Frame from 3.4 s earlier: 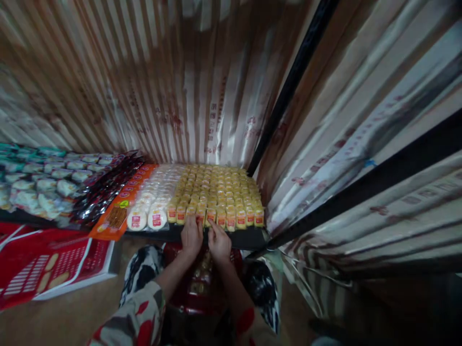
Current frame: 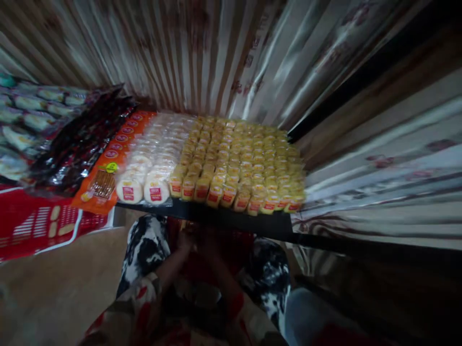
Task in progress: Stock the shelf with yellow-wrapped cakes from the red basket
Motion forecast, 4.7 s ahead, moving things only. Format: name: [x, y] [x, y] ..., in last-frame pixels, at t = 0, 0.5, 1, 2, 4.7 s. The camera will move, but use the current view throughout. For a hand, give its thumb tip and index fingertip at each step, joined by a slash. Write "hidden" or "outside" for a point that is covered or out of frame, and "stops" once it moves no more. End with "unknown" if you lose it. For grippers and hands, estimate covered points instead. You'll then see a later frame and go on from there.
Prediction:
yellow-wrapped cake: hidden hidden [212, 237] [285, 213] [291, 211]
left hand: [194, 236]/[197, 233] [194, 244]/[203, 241] [210, 245]/[210, 226] [288, 224]/[292, 213] unknown

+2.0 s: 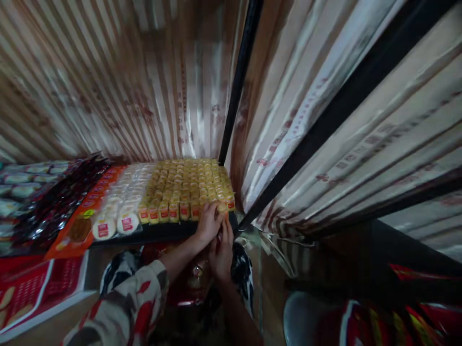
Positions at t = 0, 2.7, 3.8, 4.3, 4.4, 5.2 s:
right hand: [216, 237]/[223, 221] [174, 272]/[172, 268] unknown

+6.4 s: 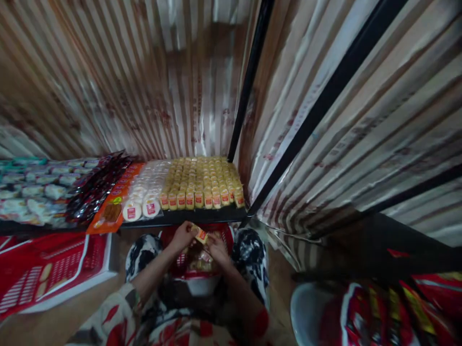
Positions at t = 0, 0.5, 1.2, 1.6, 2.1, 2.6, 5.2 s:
yellow-wrapped cake: [200, 235] [220, 210] [230, 200] stops
left hand: [199, 229]/[195, 229] [220, 211]/[222, 205] [229, 199]/[230, 196] [229, 198]/[230, 194] [234, 197]/[236, 193] [233, 198]/[235, 193] [194, 260]/[196, 259]

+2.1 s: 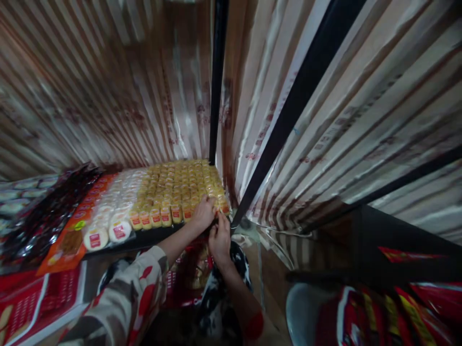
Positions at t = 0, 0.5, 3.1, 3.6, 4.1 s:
left hand: [215, 207]/[217, 202] [213, 209]/[215, 202] [180, 278]/[182, 276] unknown

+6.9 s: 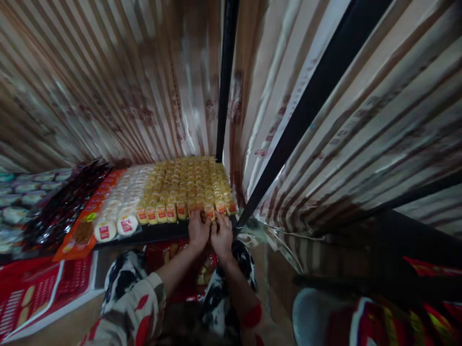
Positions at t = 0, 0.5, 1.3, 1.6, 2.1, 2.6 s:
left hand: [208, 217]/[206, 213] [210, 216]/[205, 209] [210, 212]/[210, 212] [210, 211]/[208, 210] [205, 227]/[205, 220] [181, 293]/[182, 292]
right hand: [216, 223]/[214, 211] [217, 227]/[216, 212] [217, 227]/[219, 208] [218, 227]/[220, 208] [216, 234]/[215, 221] [189, 283]/[187, 282]

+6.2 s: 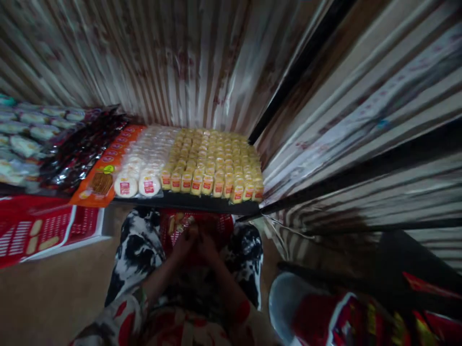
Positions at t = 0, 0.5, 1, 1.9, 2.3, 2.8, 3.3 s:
yellow-wrapped cake: [193, 230] [206, 222] [213, 209] [228, 195] stops
left hand: [194, 233]/[194, 233] [203, 227]/[202, 220] [212, 210]/[210, 204] [227, 196]/[223, 192] [229, 194]/[225, 189] [229, 195]/[226, 189] [225, 198]/[222, 191]
right hand: [198, 236]/[193, 230] [211, 232]/[212, 221] [216, 226]/[219, 210] [236, 213]/[237, 196] [237, 214]/[238, 197] [235, 215]/[235, 197] [237, 221]/[235, 208]

